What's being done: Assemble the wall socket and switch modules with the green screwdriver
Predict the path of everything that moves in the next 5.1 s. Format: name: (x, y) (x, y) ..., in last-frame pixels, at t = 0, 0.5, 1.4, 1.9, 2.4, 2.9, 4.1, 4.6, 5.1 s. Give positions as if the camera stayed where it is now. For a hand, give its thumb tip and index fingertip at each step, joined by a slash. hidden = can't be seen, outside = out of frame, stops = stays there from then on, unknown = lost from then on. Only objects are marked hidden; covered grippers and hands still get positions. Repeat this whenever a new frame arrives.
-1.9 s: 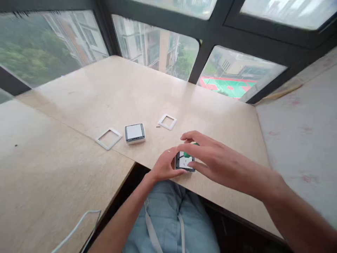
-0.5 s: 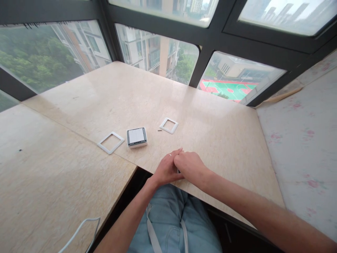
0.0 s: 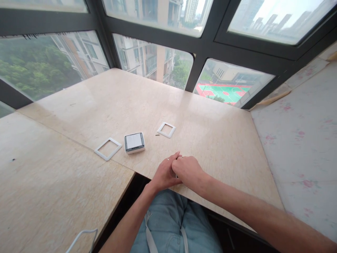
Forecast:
left hand: (185, 180)/(181, 154) (184, 177)/(184, 157) (187, 180)/(183, 159) (186, 182)/(181, 153) (187, 182)/(181, 153) (186, 183)/(182, 153) (188, 188)/(184, 155) (185, 184)/(182, 152) (173, 163)/(171, 155)

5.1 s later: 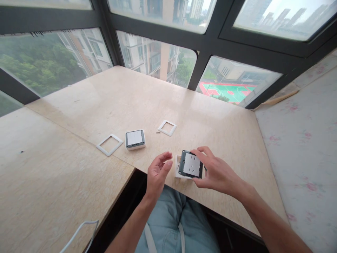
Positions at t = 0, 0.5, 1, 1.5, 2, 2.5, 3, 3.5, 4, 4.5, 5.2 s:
green-handled screwdriver: hidden hidden hidden hidden hidden hidden hidden (206, 160) (227, 184) (215, 194) (229, 221)
wall socket module: (191, 165) (180, 157) (172, 150) (169, 147) (165, 146) stops
white socket mounting box: (184, 169) (184, 169) (184, 169) (184, 169) (184, 169) (184, 169) (184, 169) (184, 169) (186, 167) (188, 170) (166, 166)
small metal screw: hidden hidden hidden hidden hidden (167, 135) (159, 127) (155, 123) stops
left hand: (172, 160)/(171, 153) (173, 158)/(169, 154) (166, 151)/(161, 149) (163, 149)/(158, 148) (163, 147)/(157, 148) (160, 146)/(156, 147) (162, 151)/(157, 145) (165, 153)/(161, 139) (182, 177)/(180, 162) (181, 176)/(176, 165) (161, 150)/(157, 145)
right hand: (197, 177)/(190, 155) (185, 168)/(181, 152) (176, 160)/(174, 147) (166, 152)/(165, 144) (163, 144)/(164, 146) (168, 134)/(167, 137) (162, 129)/(159, 129) (183, 140)/(181, 139) (197, 160)/(196, 158) (195, 166)/(190, 161) (195, 183)/(190, 179)

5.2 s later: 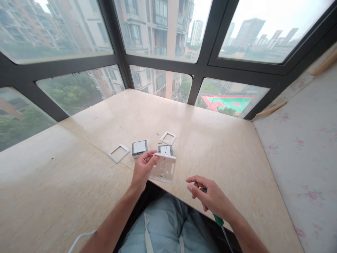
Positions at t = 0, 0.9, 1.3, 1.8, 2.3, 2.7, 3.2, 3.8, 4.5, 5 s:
green-handled screwdriver: (219, 221) (210, 193) (197, 172) (198, 173) (195, 175) (197, 173) (198, 175) (199, 176) (198, 174) (210, 180)
white socket mounting box: (163, 168) (149, 132) stops
switch module in its box: (140, 148) (140, 148) (140, 148) (140, 148) (140, 148) (140, 148) (140, 148) (140, 148) (143, 156) (184, 179)
white switch cover frame: (119, 153) (119, 153) (119, 153) (119, 153) (117, 154) (116, 156) (111, 162) (115, 165) stops
white rocker cover: (142, 146) (142, 146) (142, 146) (142, 146) (142, 146) (142, 146) (142, 146) (142, 146) (144, 153) (187, 178)
white rocker cover: (136, 148) (136, 148) (136, 148) (136, 148) (136, 148) (136, 148) (136, 148) (136, 148) (138, 157) (180, 177)
left hand: (159, 155)/(157, 152) (156, 127)/(156, 126) (152, 128)/(153, 127) (124, 144)/(117, 135) (120, 160)/(113, 149) (120, 161)/(112, 154) (109, 153)/(108, 160) (123, 157)/(114, 150) (148, 165)/(142, 148) (181, 191)/(184, 171)
right hand: (189, 185)/(186, 183) (197, 164)/(196, 168) (192, 151)/(192, 153) (194, 153)/(195, 153) (192, 155)/(193, 155) (194, 153)/(195, 153) (195, 154)/(195, 154) (195, 155)/(196, 154) (196, 154)/(196, 154) (213, 160)/(214, 161)

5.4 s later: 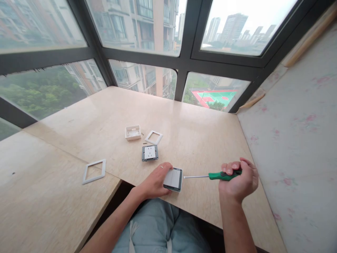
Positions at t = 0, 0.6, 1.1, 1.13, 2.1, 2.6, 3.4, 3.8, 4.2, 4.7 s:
green-handled screwdriver: (216, 176) (196, 177) (202, 177) (204, 177) (205, 174) (205, 188) (203, 187) (196, 182) (201, 185) (202, 185)
white rocker cover: (176, 179) (177, 179) (177, 179) (177, 179) (177, 179) (178, 179) (153, 176) hidden hidden hidden
left hand: (169, 190)/(175, 172) (183, 194)/(182, 169) (182, 193)/(182, 168) (182, 193)/(182, 168) (182, 193)/(182, 169) (187, 188)/(183, 170) (157, 171)/(163, 166) (174, 195)/(172, 167) stops
right hand: (238, 162)/(241, 161) (213, 165)/(213, 162) (226, 164)/(228, 162) (227, 166)/(230, 163) (206, 180)/(203, 176) (207, 191)/(204, 186) (206, 191)/(204, 187) (199, 184)/(195, 182) (201, 188)/(201, 184) (203, 188)/(202, 184)

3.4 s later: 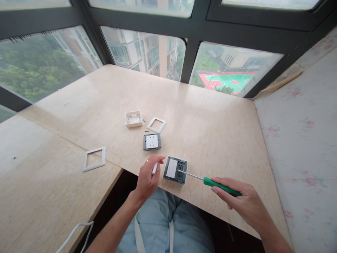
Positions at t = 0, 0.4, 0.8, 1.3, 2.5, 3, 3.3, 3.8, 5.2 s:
green-handled screwdriver: (210, 183) (204, 179) (208, 180) (209, 180) (219, 175) (248, 176) (247, 177) (244, 178) (242, 177)
white rocker cover: (155, 169) hidden hidden hidden hidden hidden hidden hidden (118, 141)
white rocker cover: (172, 168) (172, 169) (172, 169) (173, 168) (205, 156) (210, 156) (208, 156) (205, 155) (109, 132)
left hand: (160, 163)/(166, 158) (178, 187)/(176, 157) (178, 186)/(177, 157) (179, 185)/(177, 158) (178, 167)/(177, 154) (210, 161)/(208, 153) (208, 163)/(207, 153) (204, 158)/(201, 150) (124, 142)/(124, 136)
right hand: (214, 188)/(211, 181) (208, 182)/(203, 178) (209, 184)/(207, 178) (210, 184)/(208, 178) (222, 179)/(219, 173) (254, 183)/(246, 182) (253, 183)/(245, 180) (250, 185)/(243, 181) (244, 184)/(241, 183)

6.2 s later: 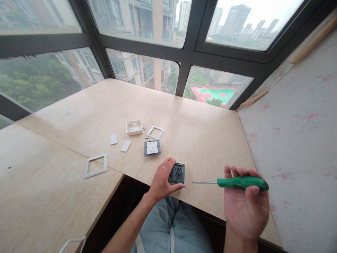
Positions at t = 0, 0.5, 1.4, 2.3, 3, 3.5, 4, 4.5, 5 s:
green-handled screwdriver: (227, 183) (196, 170) (198, 172) (200, 173) (192, 167) (188, 166) (192, 164) (190, 164) (189, 167)
right hand: (249, 183)/(247, 173) (198, 168)/(203, 162) (202, 168)/(211, 164) (205, 170)/(213, 166) (186, 157)/(184, 166) (190, 161)/(194, 168) (184, 152)/(192, 150) (185, 165)/(179, 151) (194, 167)/(181, 162)

